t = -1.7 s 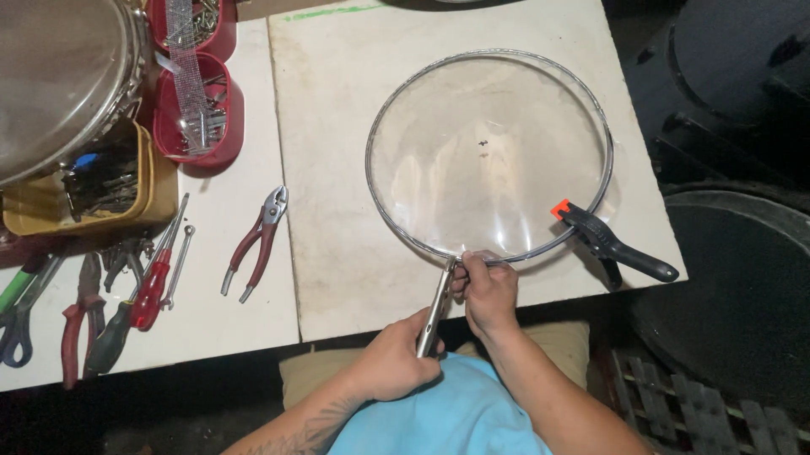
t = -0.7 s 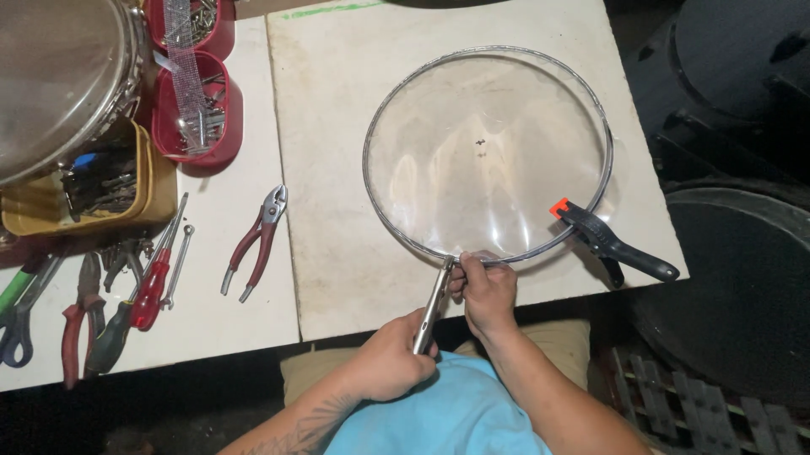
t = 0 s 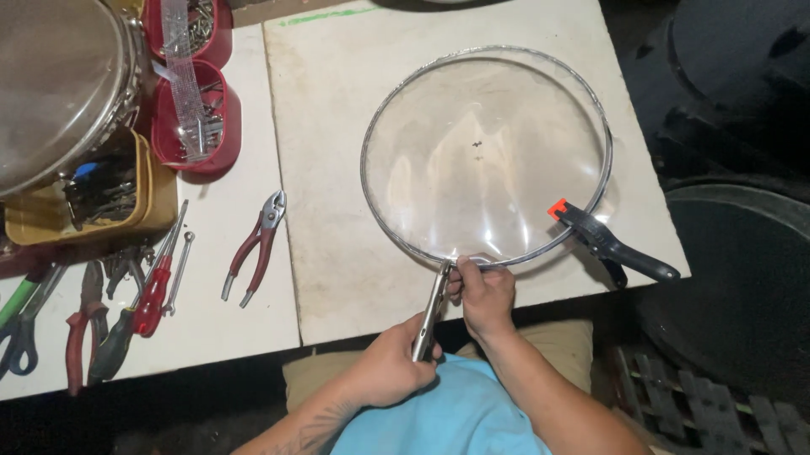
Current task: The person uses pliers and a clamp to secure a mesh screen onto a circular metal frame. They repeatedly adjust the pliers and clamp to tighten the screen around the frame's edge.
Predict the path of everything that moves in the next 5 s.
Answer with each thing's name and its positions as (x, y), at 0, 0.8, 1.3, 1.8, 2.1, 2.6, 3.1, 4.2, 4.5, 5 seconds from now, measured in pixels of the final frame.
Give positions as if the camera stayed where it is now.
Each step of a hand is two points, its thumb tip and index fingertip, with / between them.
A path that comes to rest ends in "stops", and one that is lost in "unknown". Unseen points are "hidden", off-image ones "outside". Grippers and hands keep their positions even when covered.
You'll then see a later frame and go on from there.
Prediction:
round metal frame with clear screen: (486, 155) (485, 155) (487, 158) (477, 160) (475, 158) (458, 174) (452, 175) (454, 175) (453, 175) (447, 178)
silver locking pliers: (430, 315) (428, 315) (429, 313) (430, 319) (432, 309) (423, 325) (421, 322) (425, 329) (419, 323) (412, 326)
dark red-handled slip-joint pliers: (259, 243) (259, 243) (259, 243) (259, 243) (259, 243) (259, 243) (278, 242) (373, 278) stops
black spring clamp with orange tips: (604, 241) (604, 240) (604, 243) (597, 242) (595, 241) (577, 255) (575, 264) (585, 269) (582, 267) (575, 269)
left hand: (425, 369)/(446, 331) (418, 370)/(434, 348) (420, 360)/(429, 350) (439, 348)/(422, 351) (449, 319)/(410, 341) (342, 262)/(323, 249) (289, 263)/(276, 265) (357, 310)/(381, 295) (354, 312)/(365, 310) (355, 317)/(380, 296)
right hand: (462, 257)/(454, 272) (462, 257)/(453, 273) (462, 257)/(458, 269) (458, 353)/(468, 339) (424, 367)/(396, 365) (386, 377)/(394, 381) (380, 366)/(396, 386) (372, 395)/(399, 414) (366, 391)/(391, 408) (358, 389)/(381, 404)

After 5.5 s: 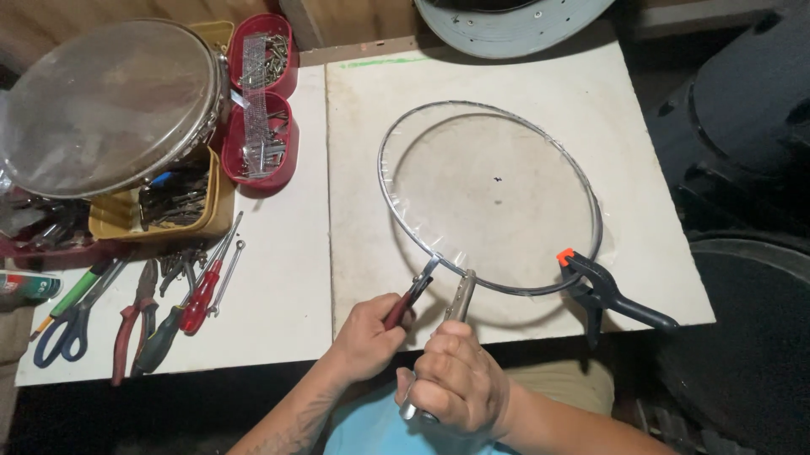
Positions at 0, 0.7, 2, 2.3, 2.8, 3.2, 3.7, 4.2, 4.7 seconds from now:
round metal frame with clear screen: (490, 197) (492, 196) (497, 203) (499, 203) (502, 202) (501, 202) (503, 204) stops
silver locking pliers: (454, 321) (456, 316) (438, 326) (439, 323) stops
dark red-handled slip-joint pliers: (410, 293) (420, 298) (382, 299) (389, 296) (390, 294) (393, 297) (398, 300) (405, 301) (410, 304)
left hand: (394, 333)/(404, 327) (400, 339)/(396, 337) (363, 340)/(383, 333) (366, 335)/(380, 335) (365, 335)/(372, 333) (367, 332)/(364, 327) (371, 336)/(369, 330) (376, 338)/(374, 333) (381, 340)/(377, 334)
right hand: (401, 377)/(423, 390) (402, 367)/(424, 380) (393, 372)/(400, 385) stops

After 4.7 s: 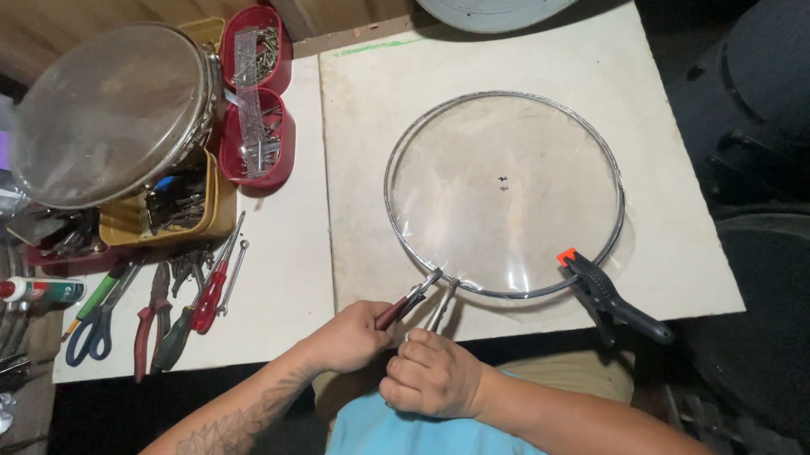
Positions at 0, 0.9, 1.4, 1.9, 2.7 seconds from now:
silver locking pliers: (433, 325) (433, 320) (399, 315) (368, 295) (306, 260)
dark red-handled slip-joint pliers: (406, 301) (361, 271) (345, 265) stops
black spring clamp with orange tips: (602, 292) (605, 298) (584, 293) (579, 311) (597, 293)
left hand: (380, 336)/(375, 331) (349, 303)/(351, 293) (412, 320)/(402, 327) (381, 328)/(369, 275) (463, 293)/(470, 268)
right hand: (389, 374)/(391, 382) (387, 364)/(384, 369) (390, 368)/(374, 353) (500, 321)/(493, 331) (507, 291)/(518, 279)

